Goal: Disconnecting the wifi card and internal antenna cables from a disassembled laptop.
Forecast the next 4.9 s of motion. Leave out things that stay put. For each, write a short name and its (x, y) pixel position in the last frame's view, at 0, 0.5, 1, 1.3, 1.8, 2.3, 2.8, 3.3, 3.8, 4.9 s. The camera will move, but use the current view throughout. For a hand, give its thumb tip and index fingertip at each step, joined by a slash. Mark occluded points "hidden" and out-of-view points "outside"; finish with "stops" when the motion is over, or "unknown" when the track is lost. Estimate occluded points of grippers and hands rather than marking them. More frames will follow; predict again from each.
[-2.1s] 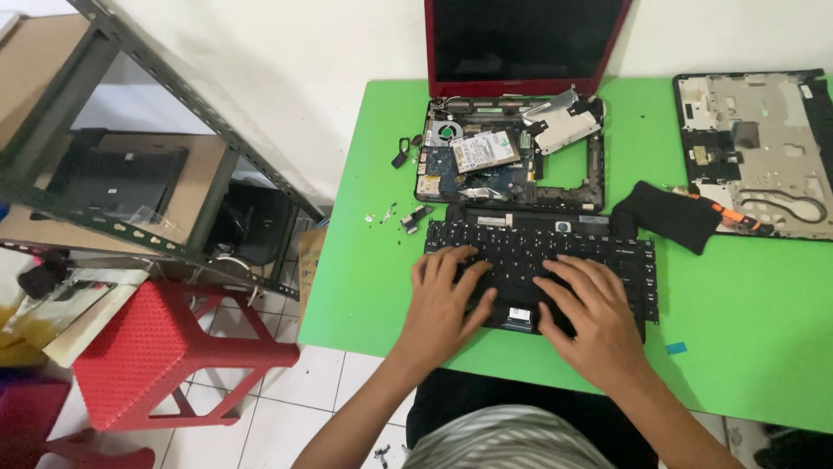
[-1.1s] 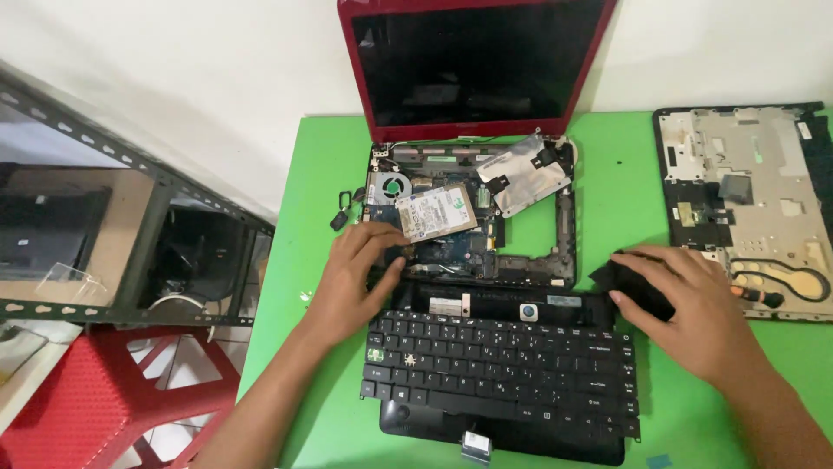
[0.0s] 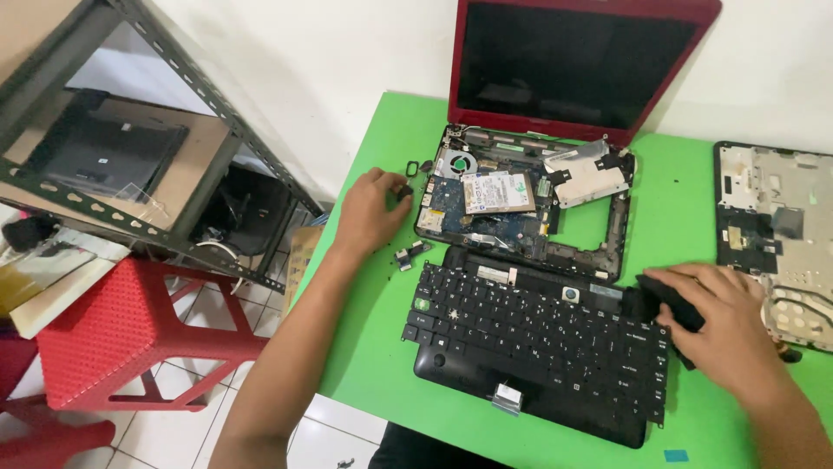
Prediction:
black cloth: (672, 306) (680, 310) (682, 311) (684, 310) (685, 307) (682, 305) (705, 290) (762, 276) (709, 275) (551, 246)
silver metal drive caddy with foil: (586, 175) (586, 175) (586, 175) (586, 175) (586, 175) (586, 175) (586, 175) (593, 172) (551, 222) (548, 226)
small black speaker module: (402, 193) (421, 192) (447, 212) (437, 201) (435, 200) (414, 188) stops
left hand: (408, 197)/(407, 183) (436, 198)/(433, 190) (460, 220)/(459, 199) (440, 210)/(446, 201) (439, 203)/(441, 197) (420, 187)/(420, 176) (485, 206)/(496, 172) (577, 203)/(576, 148) (517, 220)/(557, 197) (526, 229)/(548, 213)
right hand: (661, 314)/(650, 271) (663, 299)/(655, 270) (666, 296)/(662, 267) (672, 293)/(669, 264) (680, 294)/(678, 263) (687, 282)/(682, 257) (730, 272)/(741, 247) (736, 274)/(757, 252) (690, 272)/(706, 255) (548, 265)/(540, 244)

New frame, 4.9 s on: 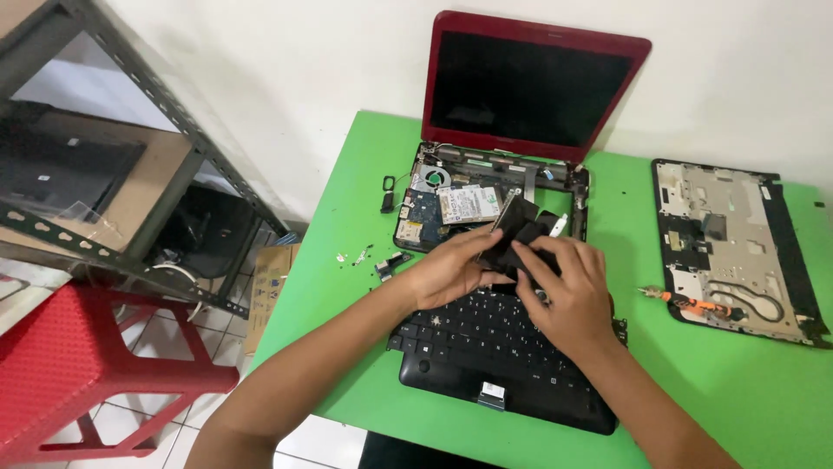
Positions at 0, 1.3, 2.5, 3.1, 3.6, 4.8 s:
black cloth: (526, 248) (548, 267) (561, 268) (541, 273) (568, 256) (562, 256)
silver metal drive caddy with foil: (521, 232) (557, 260) (556, 255) (547, 240) (545, 251) (531, 243)
left hand: (501, 234)/(519, 221) (522, 251)/(546, 253) (515, 259)/(537, 240) (505, 242)/(526, 222) (521, 260)/(540, 229) (519, 265)/(526, 223)
right hand: (523, 268)/(515, 248) (514, 282)/(510, 272) (533, 273)/(542, 242) (523, 279)/(512, 259) (559, 253)/(561, 228) (552, 261)/(544, 246)

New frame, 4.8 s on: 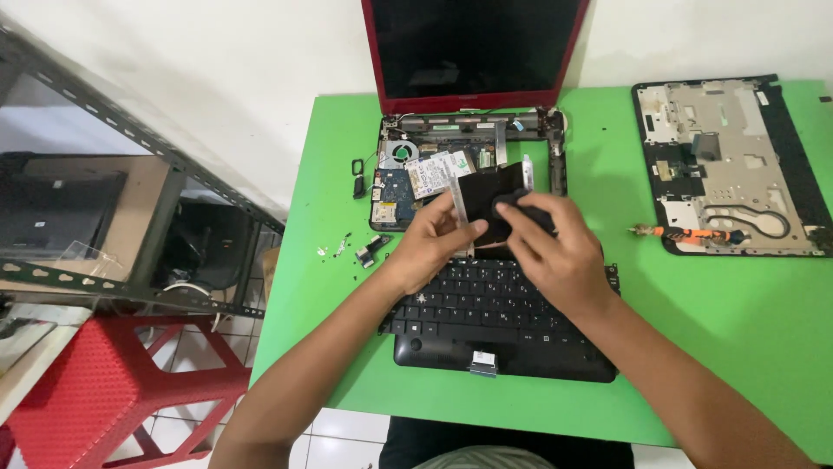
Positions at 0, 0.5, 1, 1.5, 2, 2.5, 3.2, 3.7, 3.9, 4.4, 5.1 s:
black cloth: (526, 212) (518, 221) (521, 222) (520, 220) (514, 218) (516, 222) (473, 214) (470, 223) (486, 196) (480, 213) (445, 254)
silver metal drive caddy with foil: (492, 205) (470, 202) (469, 206) (474, 209) (467, 207) (431, 217) (436, 198) (429, 204) (432, 206) (435, 205) (447, 211)
left hand: (488, 228)/(488, 184) (479, 219)/(493, 196) (474, 219)/(493, 199) (478, 218)/(496, 197) (471, 202)/(479, 184) (434, 167)/(462, 173) (389, 142)/(503, 153) (390, 153)/(480, 147) (394, 153)/(479, 150) (398, 158)/(482, 154) (424, 158)/(512, 171)
right hand: (518, 219)/(505, 205) (513, 223)/(502, 207) (512, 218)/(504, 202) (511, 220)/(503, 206) (509, 211)/(502, 200) (502, 215)/(496, 198) (456, 230)/(443, 206) (459, 232)/(447, 211) (479, 198)/(475, 170) (464, 215)/(457, 194) (446, 263)/(428, 249)

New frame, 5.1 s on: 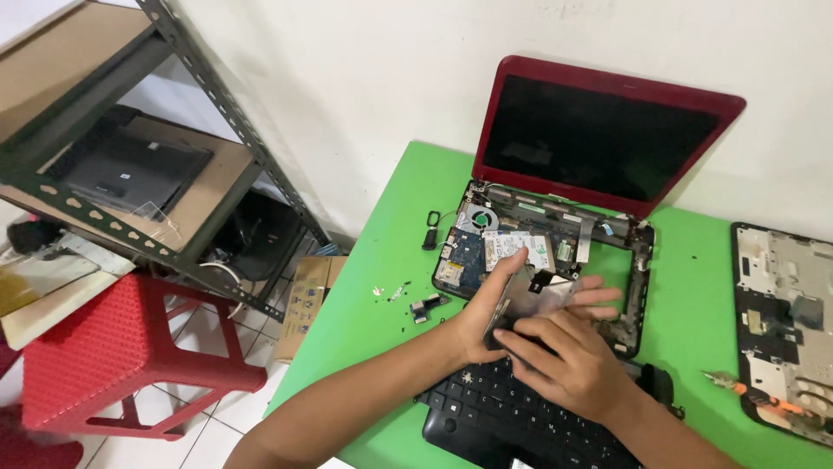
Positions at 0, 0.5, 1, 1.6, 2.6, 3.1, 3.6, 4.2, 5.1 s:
black cloth: (514, 343) (542, 334) (551, 338) (543, 327) (534, 325) (535, 324) (559, 327) (593, 303) (611, 306)
silver metal drive caddy with foil: (531, 302) (538, 305) (554, 304) (543, 290) (544, 293) (546, 291) (549, 301) (543, 300) (572, 270)
left hand: (528, 247)/(608, 282) (532, 250)/(615, 297) (557, 250)/(619, 316) (526, 244)/(608, 267) (502, 248)/(586, 280) (524, 241)/(621, 279) (535, 249)/(626, 278) (519, 249)/(580, 302) (546, 256)/(538, 234)
right hand: (510, 352)/(500, 334) (517, 335)/(510, 321) (535, 340)/(530, 339) (549, 313)/(525, 295) (542, 318)/(527, 295) (542, 317)/(524, 293) (544, 318)/(550, 285) (588, 280)/(600, 293) (593, 269)/(611, 262)

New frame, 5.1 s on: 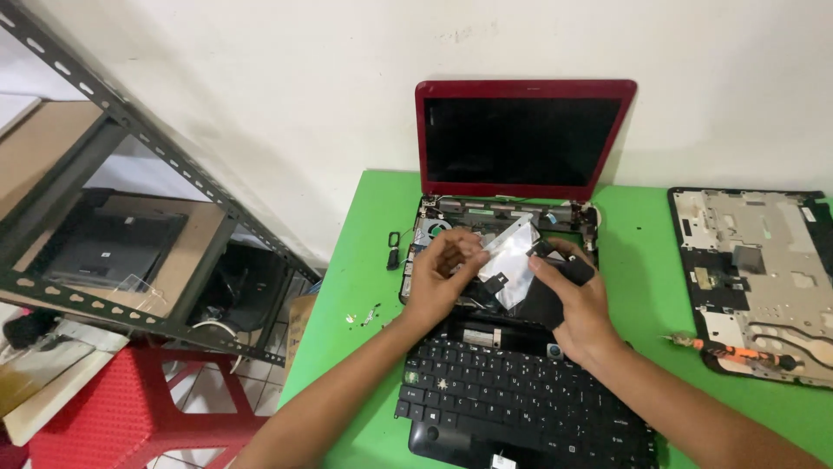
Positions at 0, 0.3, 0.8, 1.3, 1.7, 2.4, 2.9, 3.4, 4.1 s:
left hand: (490, 258)/(479, 239) (488, 258)/(497, 249) (494, 265)/(498, 261) (492, 266)/(496, 265) (493, 266)/(495, 260) (495, 268)/(496, 262) (485, 261)/(490, 259) stops
right hand: (526, 262)/(543, 252) (523, 265)/(527, 267) (522, 270)/(525, 264) (523, 270)/(522, 264) (524, 272)/(525, 256) (520, 268)/(525, 266) (513, 268)/(521, 267) (512, 276)/(512, 280) (510, 265)/(514, 270)

